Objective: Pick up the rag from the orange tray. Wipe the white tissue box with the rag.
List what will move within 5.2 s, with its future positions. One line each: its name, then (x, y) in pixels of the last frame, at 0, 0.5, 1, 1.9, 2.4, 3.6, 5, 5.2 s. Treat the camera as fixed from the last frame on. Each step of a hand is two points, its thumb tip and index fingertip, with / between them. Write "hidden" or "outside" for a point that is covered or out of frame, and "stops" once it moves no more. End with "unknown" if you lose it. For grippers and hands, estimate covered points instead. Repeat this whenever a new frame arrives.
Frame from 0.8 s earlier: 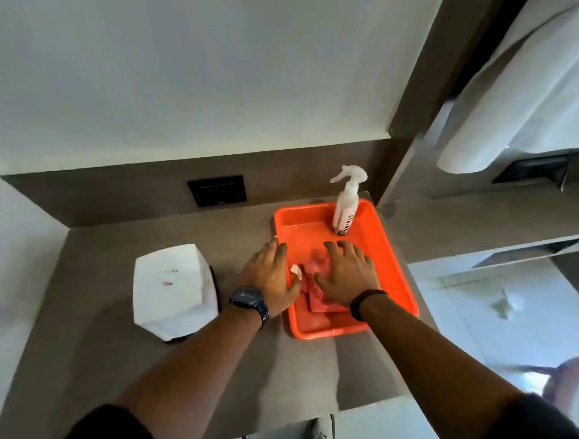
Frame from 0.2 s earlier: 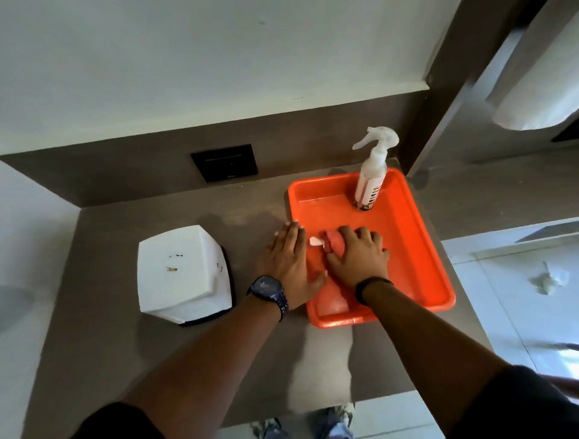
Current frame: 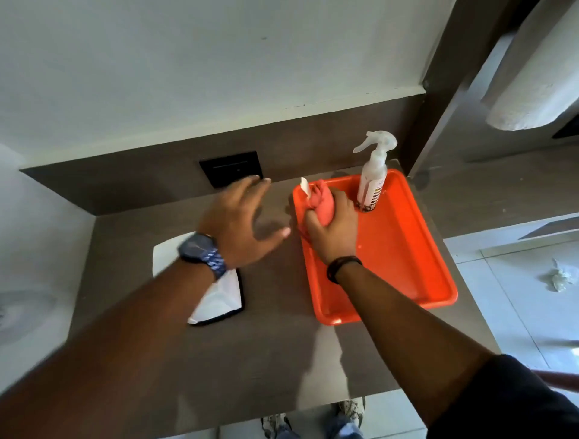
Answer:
red rag with white tag: (319, 203) (228, 256) (224, 251) (230, 253) (213, 235) (176, 254) (254, 262) (240, 262)
white tissue box: (201, 281) (200, 278) (199, 277) (201, 276) (190, 278) (184, 288) (182, 271) (188, 270)
left hand: (289, 231)/(266, 181) (207, 312)/(197, 229) (207, 312)/(197, 231) (205, 311)/(200, 232) (199, 313)/(171, 226) (190, 310)/(170, 236) (207, 258)/(178, 199) (191, 304)/(209, 215)
right hand: (307, 210)/(318, 195) (224, 246)/(229, 234) (218, 247)/(223, 232) (225, 248)/(226, 240) (202, 223)/(199, 219) (176, 262)/(179, 240) (258, 227)/(255, 228) (240, 235)/(238, 232)

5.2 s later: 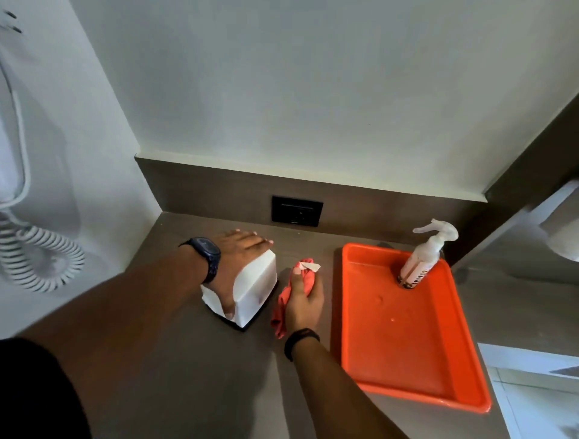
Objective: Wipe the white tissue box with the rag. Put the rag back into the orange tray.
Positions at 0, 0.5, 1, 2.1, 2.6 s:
red rag with white tag: (291, 294) (266, 283) (268, 281) (270, 288) (375, 284)
white tissue box: (242, 286) (242, 287) (244, 285) (240, 287) (236, 273)
left hand: (236, 318)/(272, 243) (246, 315)/(268, 249) (242, 315)/(269, 249) (250, 320)/(263, 250) (352, 315)/(342, 250)
right hand: (296, 270)/(295, 267) (271, 263)/(274, 258) (271, 266)/(278, 257) (290, 260)/(280, 261) (377, 283)/(383, 278)

